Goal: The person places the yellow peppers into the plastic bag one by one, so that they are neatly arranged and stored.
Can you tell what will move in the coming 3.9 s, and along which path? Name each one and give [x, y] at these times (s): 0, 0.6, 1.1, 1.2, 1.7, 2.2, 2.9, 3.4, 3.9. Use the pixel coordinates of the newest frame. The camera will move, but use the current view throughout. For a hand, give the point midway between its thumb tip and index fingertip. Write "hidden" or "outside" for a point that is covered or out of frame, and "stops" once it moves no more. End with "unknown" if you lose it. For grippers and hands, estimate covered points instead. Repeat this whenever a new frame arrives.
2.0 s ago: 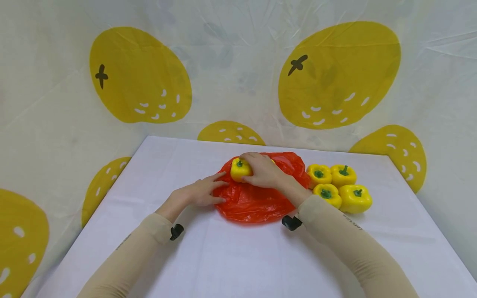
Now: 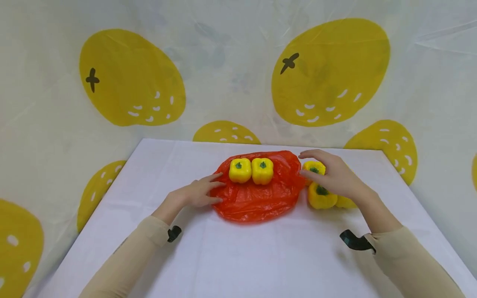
yellow bell pepper: [346, 201] [346, 201] [346, 201] [346, 201] [351, 195] [352, 195] [357, 171] [318, 160] [296, 161]
right hand: [305, 166] [351, 171] [359, 182] [358, 184] [356, 190] [358, 191] [365, 168] [326, 155] [302, 158]

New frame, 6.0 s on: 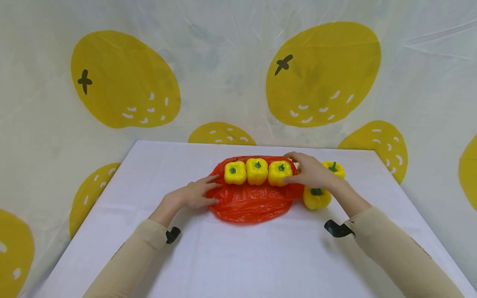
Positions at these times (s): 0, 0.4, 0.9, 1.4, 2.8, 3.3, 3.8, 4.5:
yellow bell pepper: [335, 170] [335, 170] [335, 170] [335, 170] [330, 173] [333, 172] [339, 167] [331, 158]
right hand: [288, 170] [303, 167] [328, 159] [344, 160] [337, 169] [343, 167] [352, 164] [345, 156]

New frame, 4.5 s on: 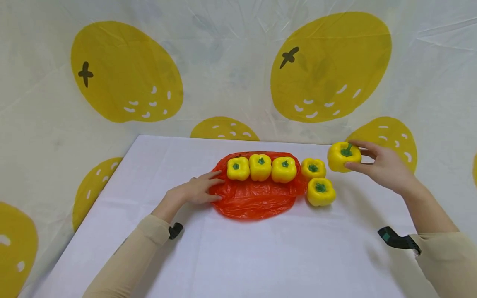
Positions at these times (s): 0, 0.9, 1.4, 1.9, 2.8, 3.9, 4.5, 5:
yellow bell pepper: [344, 157] [307, 162] [286, 168] [267, 176] [253, 184] [238, 187] stops
right hand: [351, 153] [314, 159] [293, 166] [274, 174] [260, 184] [243, 186] stops

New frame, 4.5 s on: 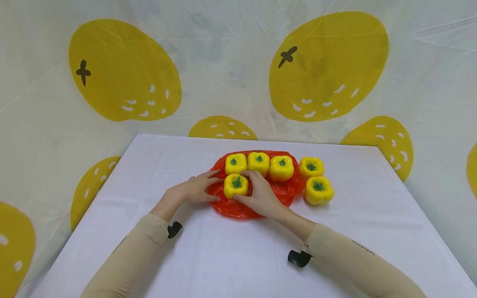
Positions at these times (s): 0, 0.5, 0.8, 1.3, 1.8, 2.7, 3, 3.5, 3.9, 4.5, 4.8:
right hand: [242, 186] [245, 186] [255, 186] [278, 184] [312, 180] [332, 179] [329, 185] [327, 188] [327, 190] [330, 189] [329, 187]

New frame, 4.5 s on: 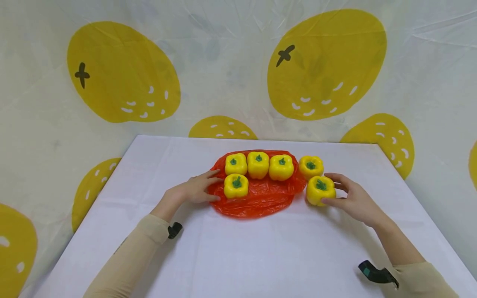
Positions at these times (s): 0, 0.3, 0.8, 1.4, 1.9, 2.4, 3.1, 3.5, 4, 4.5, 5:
yellow bell pepper: [320, 190] [321, 189] [317, 181] [299, 175] [279, 176] [269, 177] [261, 182] stops
right hand: [330, 187] [329, 185] [325, 178] [306, 171] [287, 172] [277, 174] [268, 181] [267, 183] [267, 184] [272, 186] [289, 187]

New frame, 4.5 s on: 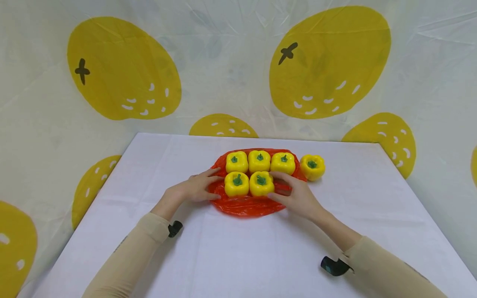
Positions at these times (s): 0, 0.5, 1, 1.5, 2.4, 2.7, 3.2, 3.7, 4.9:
yellow bell pepper: [313, 167] [313, 167] [313, 167] [313, 167] [315, 169] [316, 170] [322, 166] [322, 164] [297, 180]
right hand: [273, 185] [291, 186] [316, 174] [324, 166] [318, 166] [319, 167] [326, 163] [324, 161] [301, 177]

